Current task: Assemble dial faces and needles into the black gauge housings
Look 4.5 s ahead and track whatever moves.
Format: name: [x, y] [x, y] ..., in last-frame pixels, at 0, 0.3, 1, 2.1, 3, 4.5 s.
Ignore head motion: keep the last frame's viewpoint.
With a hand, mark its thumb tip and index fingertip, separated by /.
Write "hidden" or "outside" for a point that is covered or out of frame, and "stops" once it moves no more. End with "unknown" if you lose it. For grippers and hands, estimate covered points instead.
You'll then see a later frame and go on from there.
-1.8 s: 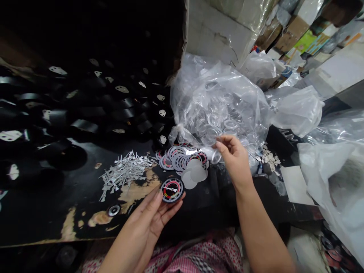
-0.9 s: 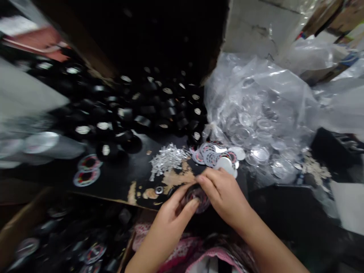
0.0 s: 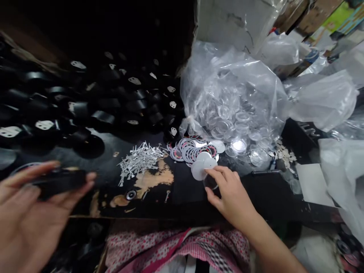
black gauge housing: hidden hidden [187, 172] [189, 187] [91, 190] [170, 177]
printed dial face: hidden hidden [207, 167] [190, 188] [97, 187] [172, 179]
clear plastic lens: [212, 180] [215, 162] hidden [226, 166] stops
right hand: [211, 183]/[206, 169] [214, 168]/[216, 155] [214, 160]/[211, 159] [191, 179]/[195, 180] [160, 177]/[155, 179] [179, 181]/[179, 186]

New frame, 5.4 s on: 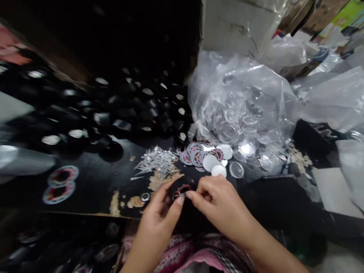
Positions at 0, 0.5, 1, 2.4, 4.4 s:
black gauge housing: [183, 189] [196, 191] [208, 192] hidden [195, 188]
printed dial face: [183, 190] [197, 191] [208, 191] hidden [195, 189]
white gauge needle: [182, 194] [196, 193] [208, 191] hidden [194, 190]

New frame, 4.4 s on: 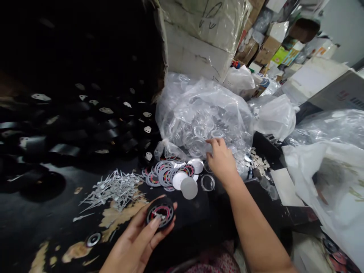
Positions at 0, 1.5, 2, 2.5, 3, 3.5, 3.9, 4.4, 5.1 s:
black gauge housing: [160, 214] [156, 216] outside hidden hidden hidden hidden hidden hidden
clear plastic lens: [209, 147] [156, 215] outside hidden hidden hidden hidden hidden hidden
black gauge housing: [48, 184] [48, 184] [48, 184] [7, 186] [108, 242] [150, 234] [142, 217] [155, 214] [117, 245]
printed dial face: hidden hidden hidden hidden hidden [189, 187] [158, 212] [156, 216] [116, 248]
left hand: [156, 211]/[158, 198] [158, 216]/[162, 197] outside [30, 176]/[12, 167] [93, 232]/[116, 209] [143, 229]/[152, 207] [129, 209]/[144, 196] [144, 220]/[148, 202] [111, 249]/[119, 227]
right hand: [210, 153]/[206, 143] [155, 204]/[153, 202] [147, 206]/[146, 218] [137, 235]/[137, 249] [119, 247]/[112, 232] [193, 186]/[191, 186] [158, 217]/[154, 200] [158, 205]/[165, 208] [148, 203]/[149, 205]

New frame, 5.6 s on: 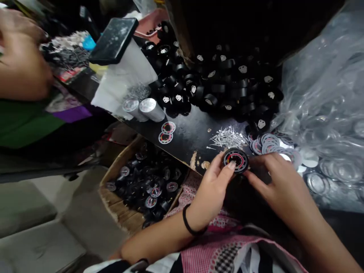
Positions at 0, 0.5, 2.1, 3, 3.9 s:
black gauge housing: [235, 161] [267, 164] [285, 186] [278, 178] [299, 181]
printed dial face: [235, 161] [258, 166] [269, 184] hidden [281, 180]
white gauge needle: hidden [259, 171] [268, 183] hidden [283, 181]
left hand: [237, 161]/[241, 152] [262, 167]/[258, 157] [264, 172]/[269, 177] [283, 183]/[283, 181] [283, 178]/[275, 169]
right hand: [250, 168]/[252, 168] [267, 172]/[264, 176] outside [293, 194]/[295, 206] [308, 191]/[299, 185]

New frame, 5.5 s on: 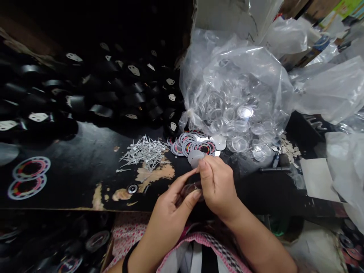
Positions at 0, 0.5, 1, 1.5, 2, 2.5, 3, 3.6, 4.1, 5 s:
black gauge housing: hidden hidden hidden hidden [107, 135] [162, 180] [169, 177] [163, 175] [173, 180] [183, 179]
printed dial face: hidden hidden hidden hidden [200, 162] [197, 159] [203, 158] [198, 168] [193, 177] [185, 182]
left hand: [202, 186]/[200, 168] [48, 221]/[39, 195] unknown
right hand: [199, 161]/[196, 179] [176, 186]/[171, 195] [196, 181]/[193, 190] [198, 178]/[194, 186] [203, 173]/[200, 170] [202, 165]/[202, 152] [213, 155]/[208, 148] [194, 166]/[186, 158] [196, 166]/[191, 162] [189, 173]/[191, 174]

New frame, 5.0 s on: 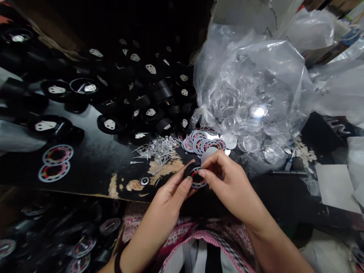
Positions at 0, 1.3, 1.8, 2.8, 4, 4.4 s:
black gauge housing: [195, 175] [146, 174] [173, 167] [188, 168] [204, 186] [211, 181]
printed dial face: [197, 178] [146, 175] [173, 167] [188, 171] [204, 186] [211, 181]
white gauge needle: hidden hidden [193, 168] [189, 174] [204, 186] [210, 181]
dark metal pressing rod: [288, 172] [288, 172] [288, 172] [288, 172] hidden [223, 180]
left hand: [190, 176]/[193, 163] [144, 176]/[149, 170] [173, 168]/[178, 162] [190, 173]/[189, 159] [202, 187]/[207, 178] [204, 175]/[211, 176]
right hand: [201, 169]/[204, 171] [170, 167]/[170, 169] [192, 171]/[193, 170] [197, 171]/[195, 178] unknown

